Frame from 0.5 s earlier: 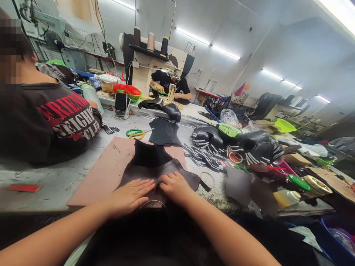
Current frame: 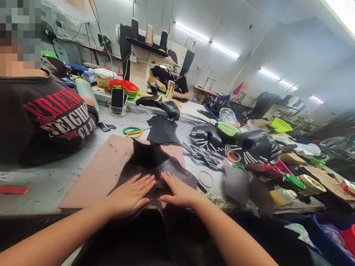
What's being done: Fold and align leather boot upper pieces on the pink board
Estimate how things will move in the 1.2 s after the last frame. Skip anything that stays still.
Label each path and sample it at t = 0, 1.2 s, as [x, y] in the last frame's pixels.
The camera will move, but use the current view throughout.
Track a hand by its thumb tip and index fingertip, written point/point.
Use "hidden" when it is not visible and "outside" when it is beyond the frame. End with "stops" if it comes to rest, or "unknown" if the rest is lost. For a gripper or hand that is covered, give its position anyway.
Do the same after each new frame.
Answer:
left hand: [149, 200]/[155, 183] [145, 194]/[156, 187]
right hand: [161, 201]/[161, 174] [161, 205]/[160, 183]

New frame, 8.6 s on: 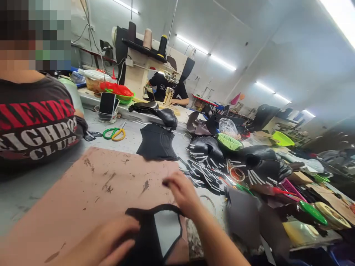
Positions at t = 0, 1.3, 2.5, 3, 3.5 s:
glossy black leather vamp: [151, 233] [153, 236] [148, 250] [153, 240] [157, 233]
left hand: [135, 237]/[140, 228] [134, 226]/[128, 233] [134, 258]/[141, 241] [139, 255]/[142, 239] outside/[158, 226]
right hand: [170, 181]/[163, 178] outside [147, 220]/[146, 215] [163, 204]/[165, 202] [166, 200]/[173, 199]

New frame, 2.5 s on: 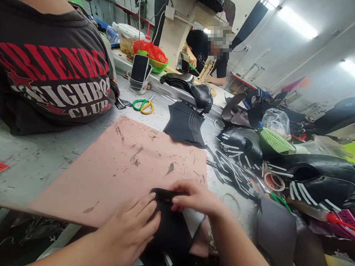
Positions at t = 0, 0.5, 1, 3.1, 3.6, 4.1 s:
glossy black leather vamp: [169, 229] [173, 220] [177, 213] [163, 248] [167, 217] [171, 198]
matte black boot shaft panel: hidden hidden hidden hidden [178, 172] [183, 165]
matte black boot shaft panel: hidden hidden hidden hidden [157, 157] [162, 138]
left hand: [155, 231]/[162, 217] [160, 230]/[163, 215] [180, 251]/[178, 207] unknown
right hand: [171, 202]/[169, 195] [185, 188]/[188, 187] [189, 185]/[196, 187] outside/[177, 259] [171, 235]/[175, 242] [177, 217]/[172, 203]

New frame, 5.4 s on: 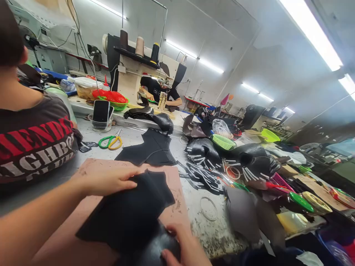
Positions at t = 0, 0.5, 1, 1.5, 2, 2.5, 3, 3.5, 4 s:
glossy black leather vamp: [161, 250] outside outside outside outside outside outside outside outside
matte black boot shaft panel: [128, 211] [124, 207] [110, 219] [122, 216] stops
left hand: [131, 187]/[138, 183] [121, 250]/[134, 222] outside outside outside outside outside outside outside
right hand: [166, 261]/[162, 233] outside outside outside outside/[107, 265] outside/[108, 264] outside [102, 265]/[109, 264] [105, 263]/[112, 258]

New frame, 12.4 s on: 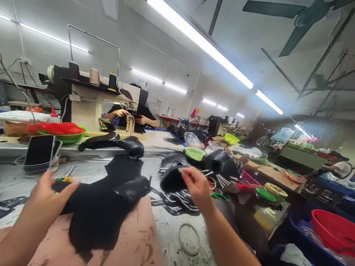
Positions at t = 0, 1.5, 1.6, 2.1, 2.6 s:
matte black boot shaft panel: [97, 211] [93, 218] stops
glossy black leather vamp: [175, 179] outside outside outside hidden
left hand: [83, 186]/[64, 165] outside outside outside outside
right hand: [183, 172]/[178, 172] outside outside outside outside

